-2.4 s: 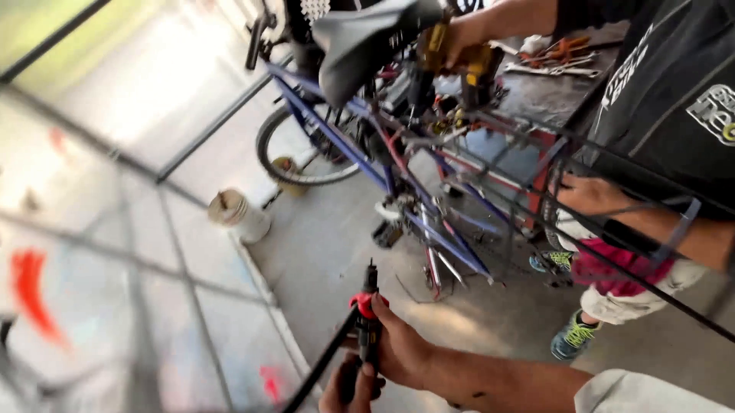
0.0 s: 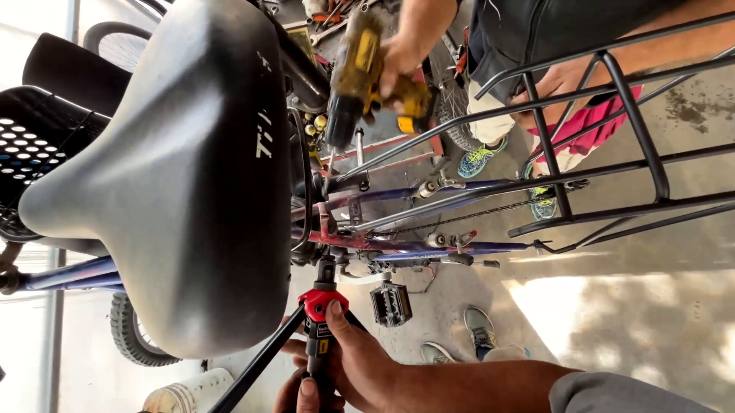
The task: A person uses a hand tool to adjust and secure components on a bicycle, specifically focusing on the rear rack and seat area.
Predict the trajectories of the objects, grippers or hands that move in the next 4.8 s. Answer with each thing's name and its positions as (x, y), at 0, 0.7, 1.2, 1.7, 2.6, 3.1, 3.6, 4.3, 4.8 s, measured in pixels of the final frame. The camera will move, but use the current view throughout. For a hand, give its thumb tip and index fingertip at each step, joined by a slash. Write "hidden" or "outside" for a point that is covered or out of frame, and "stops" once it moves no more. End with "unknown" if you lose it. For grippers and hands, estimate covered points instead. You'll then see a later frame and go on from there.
left hand: (305, 384)/(323, 372) (328, 378)/(294, 370) (316, 391)/(285, 387) (307, 384)/(277, 380) (316, 389)/(294, 386) (279, 375)/(295, 366) (268, 379)/(299, 364) (275, 379)/(283, 365) (304, 372)/(301, 366)
right hand: (341, 300)/(302, 316) (335, 291)/(289, 305) (330, 297)/(289, 307) (331, 296)/(292, 302) (335, 295)/(304, 290) (330, 295)/(293, 295) (329, 295)/(294, 293) (340, 291)/(287, 294) (337, 293)/(297, 293)

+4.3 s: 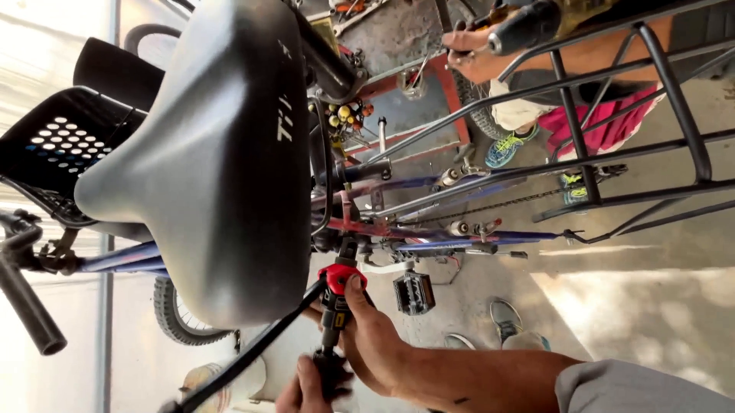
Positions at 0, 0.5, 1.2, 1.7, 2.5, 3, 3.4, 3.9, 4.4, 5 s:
left hand: (299, 360)/(307, 348) (327, 356)/(325, 350) (314, 362)/(311, 348) (305, 367)/(296, 354) (336, 353)/(312, 341) (339, 352)/(316, 330) (334, 354)/(322, 333) (337, 351)/(311, 338) (309, 369)/(276, 346) (225, 353)/(192, 362)
right hand: (360, 276)/(309, 279) (357, 279)/(319, 279) (354, 279)/(318, 292) (355, 282)/(320, 287) (353, 275)/(315, 292) (349, 277)/(313, 294) (352, 277)/(315, 289) (349, 279)/(312, 288) (351, 280)/(317, 288) (427, 356)/(420, 328)

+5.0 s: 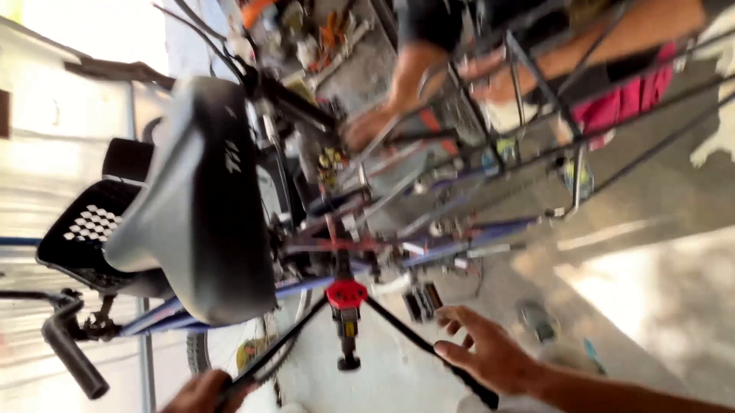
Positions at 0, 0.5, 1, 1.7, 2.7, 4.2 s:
red and black two-handled rivet nut tool: (346, 305) (340, 303) (339, 289) (337, 299) (337, 306) (340, 314)
right hand: (430, 351)/(424, 328) (422, 383)/(432, 396) (413, 384)/(423, 407) (396, 338)/(409, 354) (398, 335)/(415, 352) (401, 324)/(419, 338)

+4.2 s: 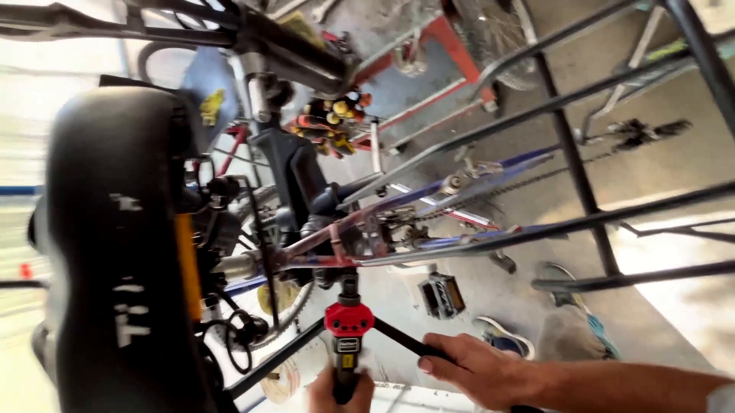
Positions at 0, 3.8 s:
left hand: (367, 376)/(358, 363) (323, 358)/(363, 353)
right hand: (416, 359)/(435, 372) outside

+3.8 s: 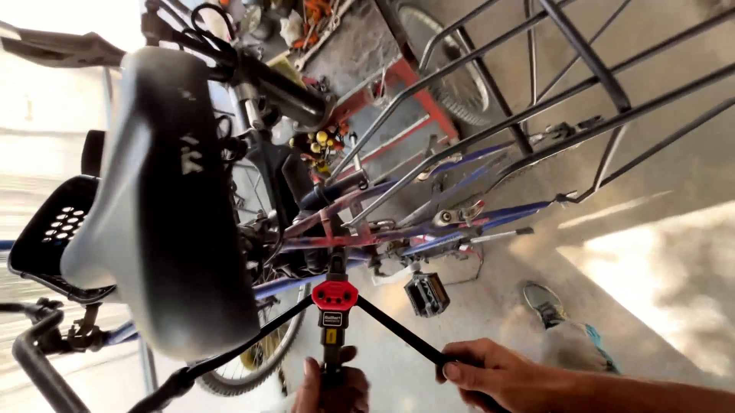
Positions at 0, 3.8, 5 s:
right hand: (443, 366)/(440, 384) (450, 360)/(440, 364) (450, 371)/(433, 374)

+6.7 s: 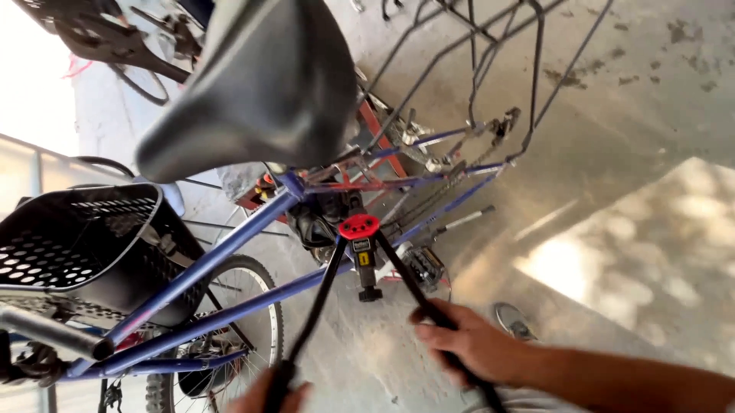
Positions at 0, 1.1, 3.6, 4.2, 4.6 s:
left hand: (299, 383)/(290, 365) (366, 310)/(357, 311) (366, 369)/(377, 386) (304, 366)/(299, 357) (278, 324)/(295, 321)
right hand: (421, 327)/(413, 325) (470, 257)/(456, 273) (411, 327)/(395, 328) (439, 308)/(431, 311) (476, 266)/(467, 284)

